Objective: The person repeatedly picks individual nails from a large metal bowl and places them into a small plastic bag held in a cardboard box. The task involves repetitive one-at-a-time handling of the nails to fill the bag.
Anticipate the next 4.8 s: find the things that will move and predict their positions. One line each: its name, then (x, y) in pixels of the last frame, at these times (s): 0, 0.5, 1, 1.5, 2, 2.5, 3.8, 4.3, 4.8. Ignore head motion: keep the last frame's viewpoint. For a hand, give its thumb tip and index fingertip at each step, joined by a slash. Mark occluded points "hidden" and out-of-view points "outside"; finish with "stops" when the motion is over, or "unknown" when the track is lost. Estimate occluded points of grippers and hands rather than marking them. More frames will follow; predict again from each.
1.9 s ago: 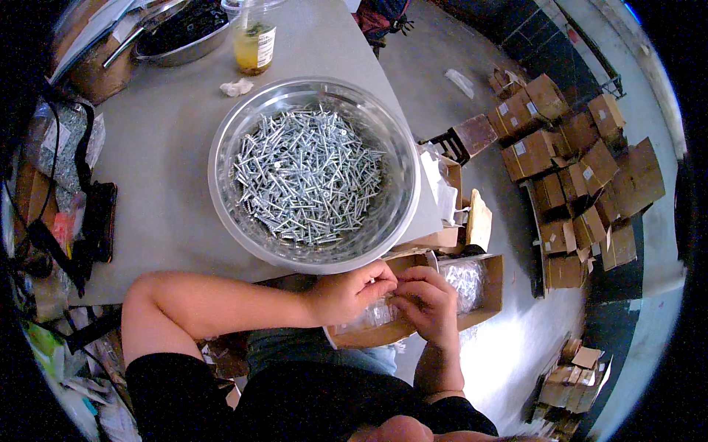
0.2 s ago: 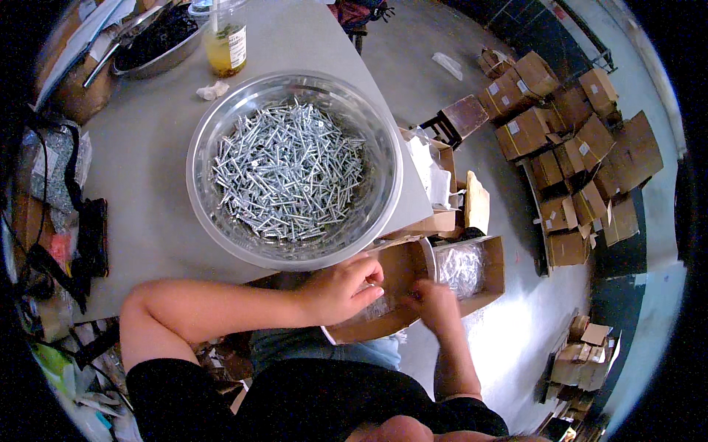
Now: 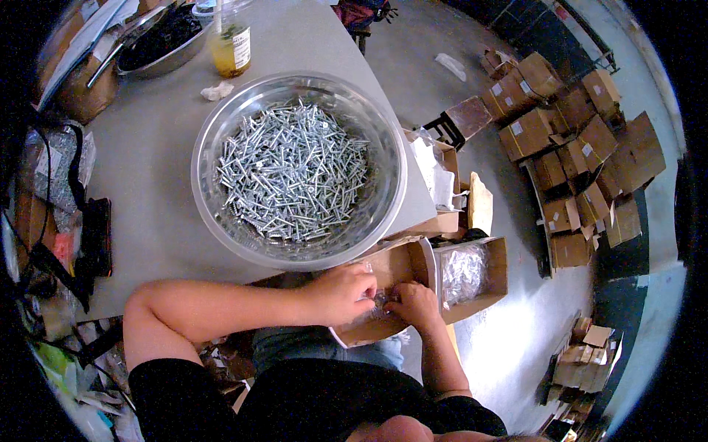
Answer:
small clear plastic bag: (382, 301) (379, 294) (381, 305) (384, 311) (381, 308) (382, 307) (371, 303) (387, 293) (445, 281)
small bunch of silver nails: hidden hidden hidden (323, 189) (354, 181) (395, 265) (373, 301) hidden hidden
left hand: (371, 304)/(367, 295) (381, 301)/(378, 287) (378, 306)/(379, 300) (382, 318)/(374, 312) (391, 303)/(376, 297) (391, 300)/(378, 295) (391, 322)/(387, 293) (384, 291)/(381, 288) (384, 292)/(384, 282)
right hand: (388, 305)/(399, 298) (377, 303)/(392, 278) (366, 219)/(357, 197) (329, 197)/(320, 182) (354, 186)/(350, 171) (412, 267)/(410, 260) (382, 306)/(383, 294) (392, 291)/(394, 287) (436, 284)/(438, 275)

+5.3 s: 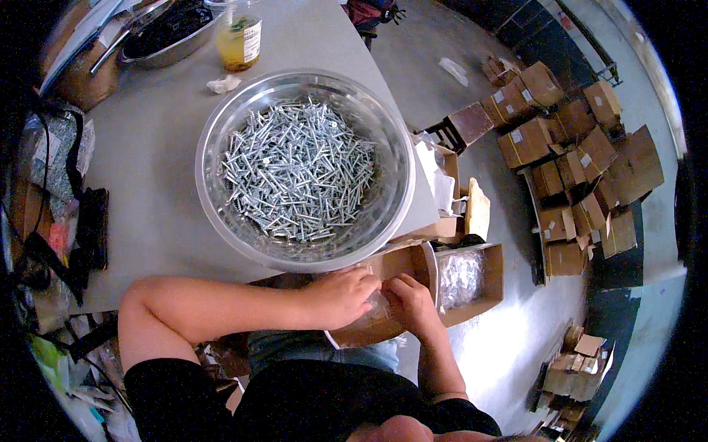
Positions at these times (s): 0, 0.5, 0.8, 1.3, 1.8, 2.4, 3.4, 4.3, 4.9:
small clear plastic bag: (377, 302) (382, 305) (387, 314) (382, 316) (376, 304) (380, 304) (373, 306) (389, 296) hidden
small bunch of silver nails: hidden hidden hidden (319, 188) (363, 182) (407, 279) (376, 306) hidden hidden
left hand: (368, 305)/(372, 290) (385, 297)/(382, 290) (389, 309)/(377, 303) (394, 309)/(386, 305) (395, 313)/(382, 304) (396, 313)/(386, 299) (393, 325)/(391, 301) (387, 294)/(383, 290) (384, 289)/(385, 271)
right hand: (385, 299)/(385, 288) (405, 249)/(412, 238) (319, 201)/(310, 177) (314, 192)/(310, 179) (371, 188)/(371, 176) (414, 291)/(417, 287) (388, 319)/(386, 304) (395, 297)/(401, 291) (461, 279)/(471, 283)

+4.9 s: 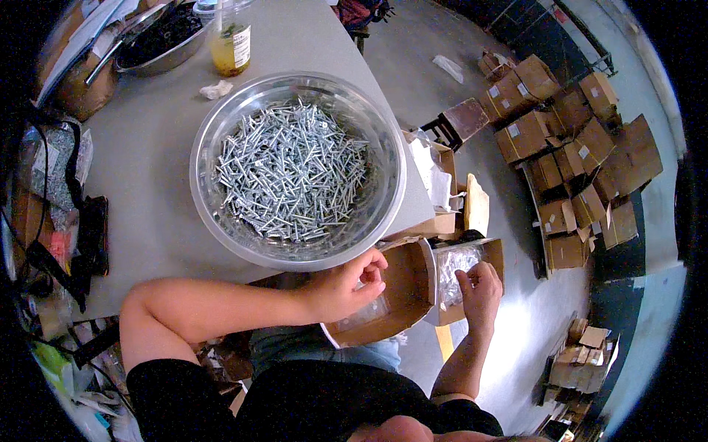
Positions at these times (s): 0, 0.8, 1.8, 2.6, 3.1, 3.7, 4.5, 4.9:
small bunch of silver nails: hidden hidden hidden (355, 192) (406, 273) (395, 294) (370, 307) hidden
left hand: (381, 287)/(382, 269) (367, 301)/(373, 283) (372, 305)/(370, 298) (385, 303)/(377, 296) (388, 299)/(384, 291) (386, 311)/(373, 299) (387, 328)/(380, 300) (387, 292)/(382, 282)
right hand: (460, 275)/(469, 278) (388, 304)/(395, 284) (372, 202)/(371, 187) (362, 194)/(360, 186) (415, 278)/(422, 266) (403, 298)/(407, 288) (381, 314)/(378, 301) (395, 295)/(400, 285)

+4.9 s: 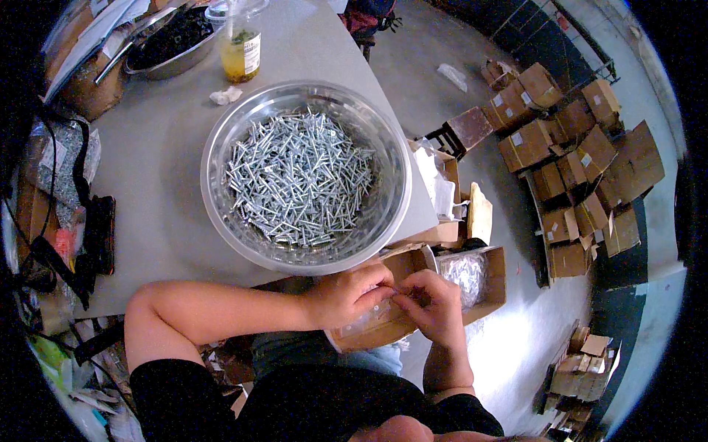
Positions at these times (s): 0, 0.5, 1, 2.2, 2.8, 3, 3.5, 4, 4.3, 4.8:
small clear plastic bag: hidden hidden (370, 311) (380, 314) (388, 313) (384, 324) (393, 318) (385, 311) (383, 307) (390, 308)
small bunch of silver nails: hidden hidden hidden hidden (338, 212) (347, 203) (409, 272) (401, 306) stops
left hand: (389, 297)/(384, 287) (385, 292)/(383, 283) (373, 294)/(376, 278) (390, 310)/(382, 306) (392, 314)/(386, 308) (392, 311)/(382, 306) (388, 307)/(383, 306) (389, 298)/(384, 302) (390, 292)/(389, 296) (392, 301)/(385, 302)
right hand: (397, 300)/(402, 291) (444, 288)/(449, 282) (369, 306)/(378, 284) (353, 217)/(352, 191) (342, 215)/(341, 208) (347, 208)/(342, 200) (411, 281)/(410, 270) (399, 309)/(399, 304) (391, 310)/(389, 309) (394, 314)/(391, 314)

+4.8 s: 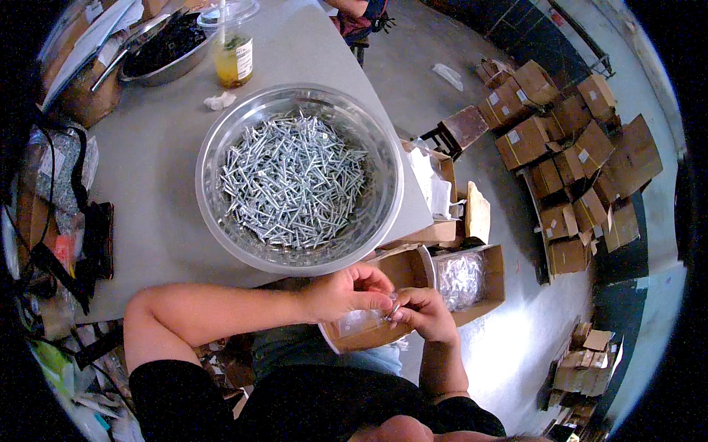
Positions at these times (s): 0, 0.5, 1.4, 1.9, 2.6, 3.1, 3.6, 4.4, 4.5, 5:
small clear plastic bag: (387, 308) (382, 306) (368, 310) (390, 282) (395, 297) hidden hidden hidden hidden hidden
small clear plastic bag: hidden hidden hidden hidden hidden hidden (369, 303) (381, 294) (378, 299) (381, 319)
small bunch of silver nails: (394, 309) (414, 294) hidden hidden hidden hidden hidden hidden hidden hidden
left hand: (390, 302)/(382, 303) (390, 313)/(380, 305) (387, 341)/(390, 304) (390, 295)/(386, 280) (378, 294)/(376, 288) (375, 287)/(375, 279) (368, 307)/(374, 291) (380, 294)/(379, 289) (381, 295)/(385, 290) (385, 309)/(370, 306)
right hand: (392, 315)/(389, 315) (415, 296)/(415, 294) (376, 327)/(371, 307) (406, 290)/(409, 282) (406, 296)/(408, 290) (349, 310)/(345, 293) (384, 305)/(385, 301) (410, 290)/(414, 285) (413, 283)/(415, 276) (325, 219)/(319, 199)

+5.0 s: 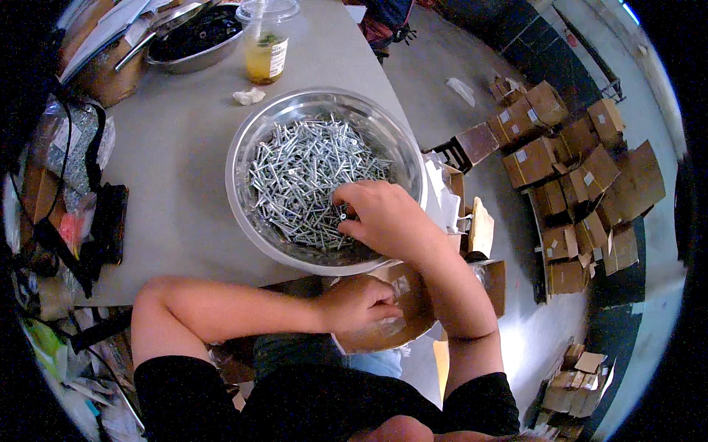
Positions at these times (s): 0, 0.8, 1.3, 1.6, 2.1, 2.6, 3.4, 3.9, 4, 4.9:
small clear plastic bag: (391, 323) (385, 316) (388, 318) (388, 313) (387, 316) (392, 313) (386, 304) (378, 310) (378, 310) (389, 316)
small bunch of silver nails: (343, 213) (370, 213) (401, 313) (397, 308) (391, 312) (399, 310) (413, 292) (384, 313) (382, 315) hidden
left hand: (396, 313)/(381, 310) (401, 306)/(395, 303) (399, 308)/(385, 308) (398, 304)/(390, 304) (402, 305)/(396, 310) (400, 311)/(396, 312) (386, 322)/(378, 312) (380, 320)/(383, 305) (378, 319)/(385, 305) (392, 310)/(388, 306)
right hand: (347, 222)/(342, 203) (377, 222)/(379, 210) (399, 321)/(394, 303) (392, 313)/(391, 310) (391, 320)/(386, 315) (393, 313)/(389, 310) (411, 295)/(418, 287) (388, 321)/(395, 311) (391, 323)/(396, 314) (394, 316)/(396, 308)

